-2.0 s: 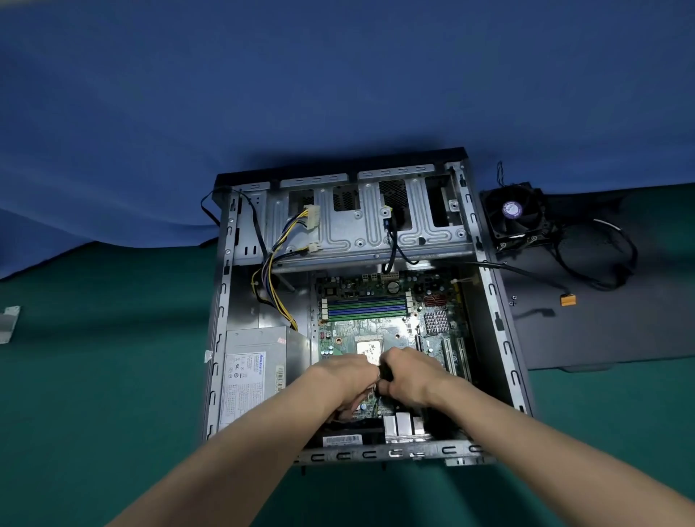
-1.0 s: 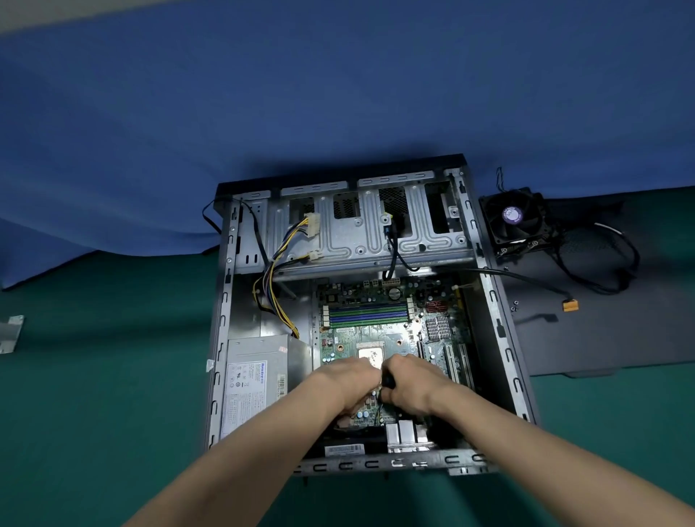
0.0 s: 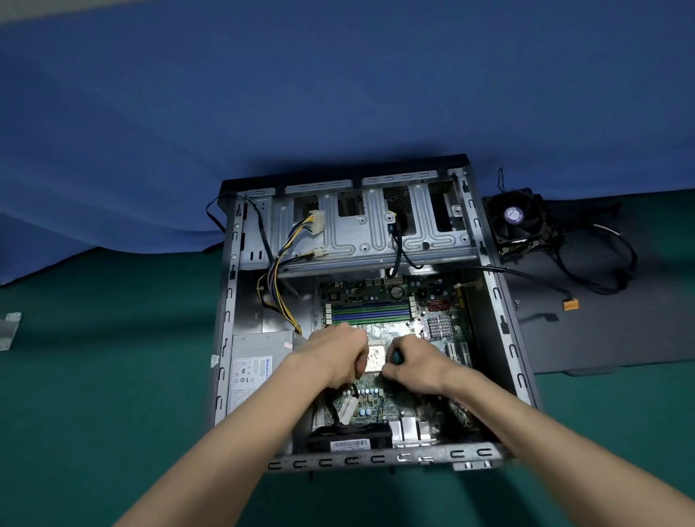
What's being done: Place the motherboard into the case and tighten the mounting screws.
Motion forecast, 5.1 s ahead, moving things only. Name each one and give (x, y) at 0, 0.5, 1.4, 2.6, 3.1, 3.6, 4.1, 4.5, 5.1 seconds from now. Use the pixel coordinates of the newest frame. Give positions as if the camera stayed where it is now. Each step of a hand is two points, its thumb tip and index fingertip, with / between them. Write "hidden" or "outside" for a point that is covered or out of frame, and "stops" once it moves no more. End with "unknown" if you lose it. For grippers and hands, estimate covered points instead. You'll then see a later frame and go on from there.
green and black screwdriver: (395, 358) (532, 267) (551, 297) (633, 300) (584, 338) (496, 281) (487, 292) stops
left hand: (346, 367)/(360, 364) (412, 307)/(419, 301) (518, 311)/(508, 333) (527, 313)/(521, 324) (524, 301)/(519, 291) (434, 332)/(438, 329) (427, 409)/(435, 411) (433, 419)/(434, 419) (433, 419)/(441, 420)
right hand: (378, 368)/(387, 365) (558, 209)/(557, 221) (554, 308)/(537, 287) (601, 284)/(608, 295) (524, 294)/(527, 307) (453, 282)/(474, 305) (478, 274)/(491, 291) stops

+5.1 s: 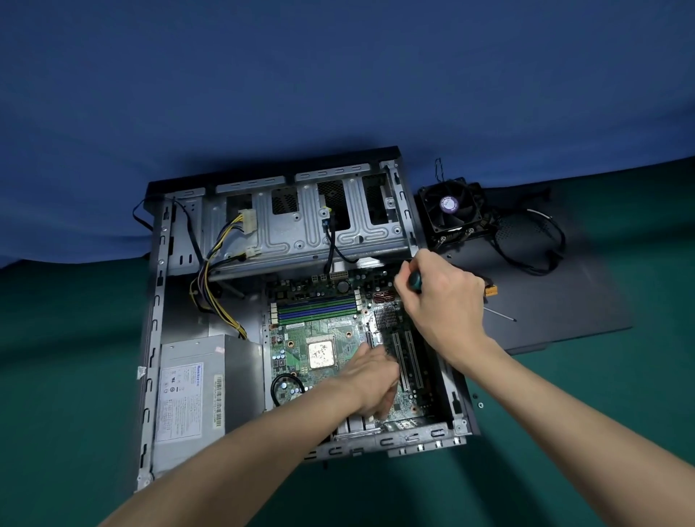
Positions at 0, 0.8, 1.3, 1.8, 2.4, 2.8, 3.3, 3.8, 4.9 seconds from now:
green and black screwdriver: (415, 283) (423, 272) (352, 272) (356, 365) (369, 377) (371, 380) (374, 388) stops
black cable with orange connector: (436, 261) (436, 261) (436, 261) (415, 261) stops
left hand: (379, 409)/(385, 409) (409, 349)/(395, 326) (378, 300)/(352, 224) (385, 385)/(356, 367) (383, 396)/(367, 380) (382, 402)/(368, 383) (388, 408)/(387, 388) (385, 412)/(384, 398) (386, 418)/(387, 408)
right hand: (408, 265)/(421, 279) (415, 228)/(414, 237) (346, 223)/(350, 251) (413, 273)/(416, 289) (418, 272)/(421, 288) (419, 272)/(423, 290) (389, 326)/(404, 335) (366, 400)/(398, 398) (356, 392)/(396, 387)

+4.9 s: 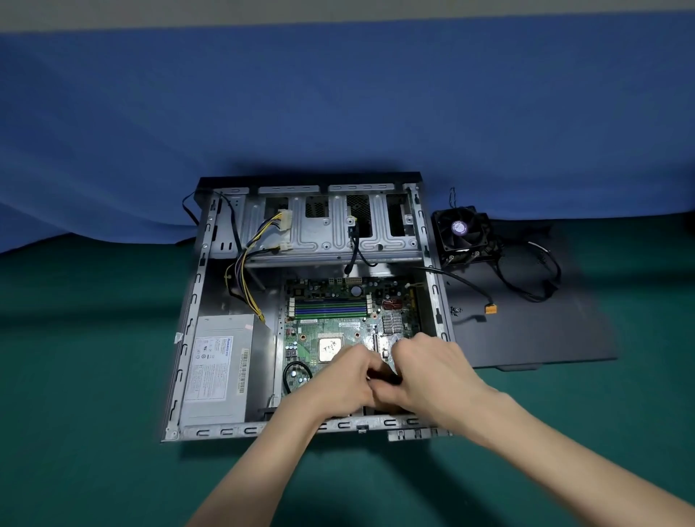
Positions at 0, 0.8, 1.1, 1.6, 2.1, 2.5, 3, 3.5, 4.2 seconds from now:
green and black screwdriver: (388, 377) (388, 375) (391, 373) (397, 374) (396, 377) (394, 374) (394, 368) (451, 302) (486, 300)
left hand: (390, 405)/(392, 397) (393, 408)/(396, 388) (391, 409)/(396, 388) (394, 401)/(391, 394) (399, 409)/(390, 393) (397, 402)/(389, 394) (359, 383)/(390, 390) (373, 355)/(383, 357) (451, 288)/(435, 313)
right hand: (369, 375)/(405, 373) (371, 378)/(402, 375) (376, 374)/(406, 371) (374, 377)/(409, 370) (374, 374)/(412, 373) (371, 373)/(407, 369) (368, 368)/(412, 368) (471, 270)/(468, 282) (474, 313)/(469, 307)

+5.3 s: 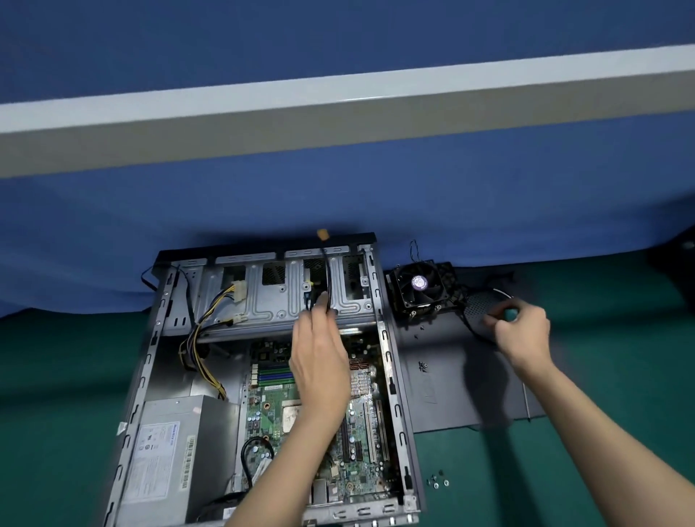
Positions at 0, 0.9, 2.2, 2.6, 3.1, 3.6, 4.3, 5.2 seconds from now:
green and black screwdriver: (513, 322) (473, 332) (395, 408) (398, 351) (401, 351) (401, 351) (403, 351) (405, 342)
black cable with orange connector: (329, 288) (358, 285) (356, 315) stops
left hand: (331, 315)/(325, 303) (363, 290)/(349, 277) (356, 353)/(355, 346) (370, 468)/(369, 469) (366, 474)/(362, 472) (367, 469)/(365, 469) (363, 456)/(370, 465) (381, 398)/(373, 377)
right hand: (484, 320)/(489, 317) (445, 329)/(449, 327) (356, 352)/(359, 364) (372, 338)/(398, 353) (375, 340)/(401, 359) (376, 340)/(399, 359) (375, 341)/(400, 359) (405, 301)/(403, 310)

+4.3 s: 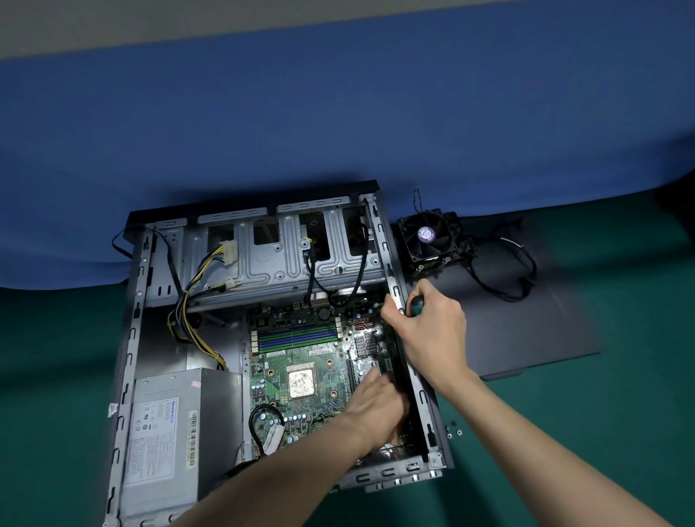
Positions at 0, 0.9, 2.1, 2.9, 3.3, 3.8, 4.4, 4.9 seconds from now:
green and black screwdriver: (417, 306) (429, 295) (372, 389) (377, 402) (389, 416) (396, 415) (398, 426) (392, 422)
left hand: (375, 414)/(384, 422) (401, 357)/(388, 335) (391, 414)/(393, 395) (397, 425)/(396, 422) (399, 435)/(402, 436) (398, 430)/(390, 435) (401, 442)/(393, 448) (395, 442)/(402, 440)
right hand: (385, 297)/(415, 315) (429, 248)/(424, 259) (388, 314)/(401, 293) (389, 315)/(401, 292) (390, 364)/(403, 352) (385, 430)/(409, 426) (383, 430)/(399, 416) (373, 425)/(401, 413)

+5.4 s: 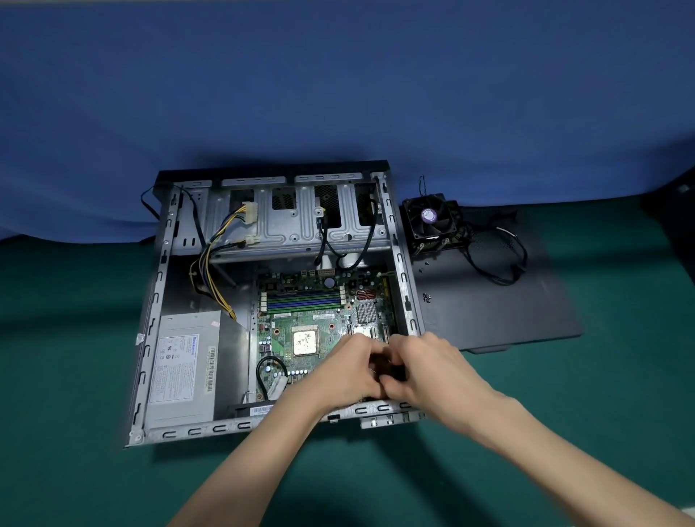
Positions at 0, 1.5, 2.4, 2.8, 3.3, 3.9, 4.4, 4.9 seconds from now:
green and black screwdriver: (389, 367) (390, 363) (391, 352) (402, 248) (474, 297) (444, 288) (435, 264) (425, 231)
small metal screw: hidden hidden hidden hidden hidden (427, 299) (403, 232) hidden
left hand: (393, 394)/(395, 385) (396, 390)/(397, 376) (395, 380)/(395, 375) (408, 270)/(392, 249) (404, 274)/(397, 280) (404, 277)/(398, 279) (404, 236)/(399, 229) (346, 280)/(345, 276)
right hand: (376, 372)/(395, 362) (374, 369)/(402, 362) (367, 356)/(402, 350) (415, 226)/(415, 229) (441, 284)/(449, 282) (431, 294)/(443, 294) (395, 242)/(404, 247) (403, 234)/(413, 245)

